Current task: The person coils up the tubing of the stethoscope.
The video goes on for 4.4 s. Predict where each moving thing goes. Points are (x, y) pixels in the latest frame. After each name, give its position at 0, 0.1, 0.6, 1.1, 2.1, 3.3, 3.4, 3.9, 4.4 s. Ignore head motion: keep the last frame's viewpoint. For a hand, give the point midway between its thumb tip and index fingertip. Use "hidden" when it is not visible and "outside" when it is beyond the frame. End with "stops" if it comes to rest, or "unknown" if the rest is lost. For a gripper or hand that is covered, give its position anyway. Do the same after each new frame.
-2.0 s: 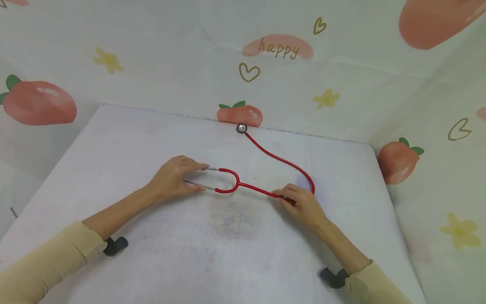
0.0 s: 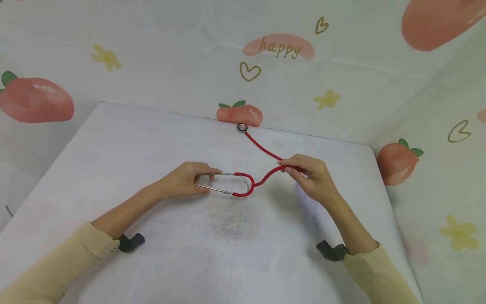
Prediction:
red stethoscope: (253, 186) (255, 190) (264, 195) (269, 194) (264, 201) (257, 173) (255, 169) (251, 158) (252, 159)
left hand: (212, 184) (214, 186) (222, 187) (230, 185) (234, 193) (223, 175) (221, 171) (217, 163) (220, 165)
right hand: (282, 168) (281, 166) (274, 161) (263, 164) (243, 175) (275, 157) (273, 160) (271, 171) (264, 180)

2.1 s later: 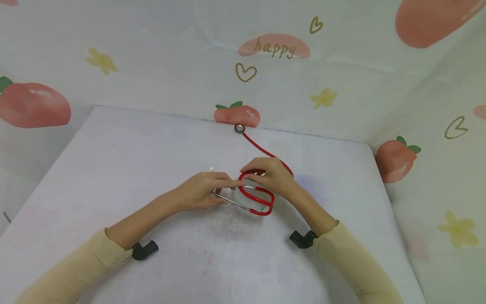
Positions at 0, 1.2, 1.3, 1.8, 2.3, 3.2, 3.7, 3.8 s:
red stethoscope: (262, 201) (255, 174) (253, 170) (249, 159) (250, 160) (245, 157) (242, 162) (241, 161)
left hand: (232, 194) (220, 176) (218, 172) (215, 164) (217, 166) stops
right hand: (241, 176) (272, 157) (271, 160) (269, 171) (262, 181) (254, 192) (251, 194) (249, 194)

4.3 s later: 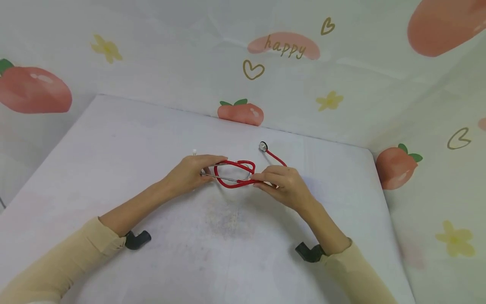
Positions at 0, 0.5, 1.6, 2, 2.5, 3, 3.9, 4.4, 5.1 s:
red stethoscope: (244, 167) (246, 172) (247, 175) (247, 176) (247, 180) (247, 180) (247, 171) (245, 165) (244, 162)
left hand: (218, 171) (220, 175) (224, 180) (224, 175) (223, 179) (223, 180) (223, 175) (219, 167) (218, 164)
right hand: (250, 185) (252, 173) (241, 156) (238, 156) (233, 159) (241, 157) (253, 163) (256, 169) (256, 179)

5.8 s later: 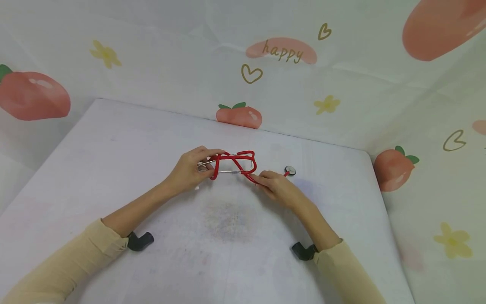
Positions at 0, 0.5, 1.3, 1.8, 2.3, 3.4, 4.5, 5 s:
red stethoscope: (238, 157) (230, 144) (235, 150) (237, 150) (237, 153) (235, 166) (240, 172) (242, 172)
left hand: (215, 161) (207, 151) (216, 157) (218, 158) (220, 160) (229, 174) stops
right hand: (251, 184) (257, 180) (251, 191) (244, 198) (240, 201) (234, 179) (239, 160) (242, 157)

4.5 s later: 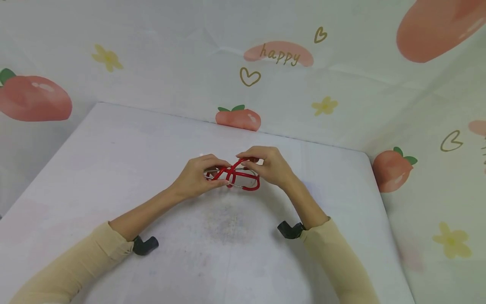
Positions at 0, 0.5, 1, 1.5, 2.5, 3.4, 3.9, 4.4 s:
red stethoscope: (238, 173) (240, 173) (242, 171) (242, 166) (242, 155) (236, 144) (235, 142) (234, 139)
left hand: (226, 176) (227, 175) (226, 174) (227, 175) (225, 163) (219, 153) (218, 150) (217, 148)
right hand: (238, 162) (241, 159) (243, 156) (249, 150) (244, 163) (242, 166) (248, 159) (246, 164)

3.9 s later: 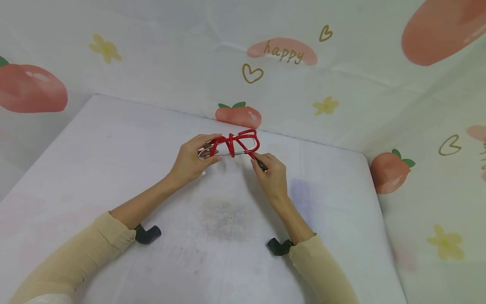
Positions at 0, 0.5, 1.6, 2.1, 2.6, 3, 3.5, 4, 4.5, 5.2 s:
right hand: (249, 158) (246, 162) (253, 155) (258, 144) (260, 140) (259, 142) (257, 147) (255, 153) (254, 156) (251, 152)

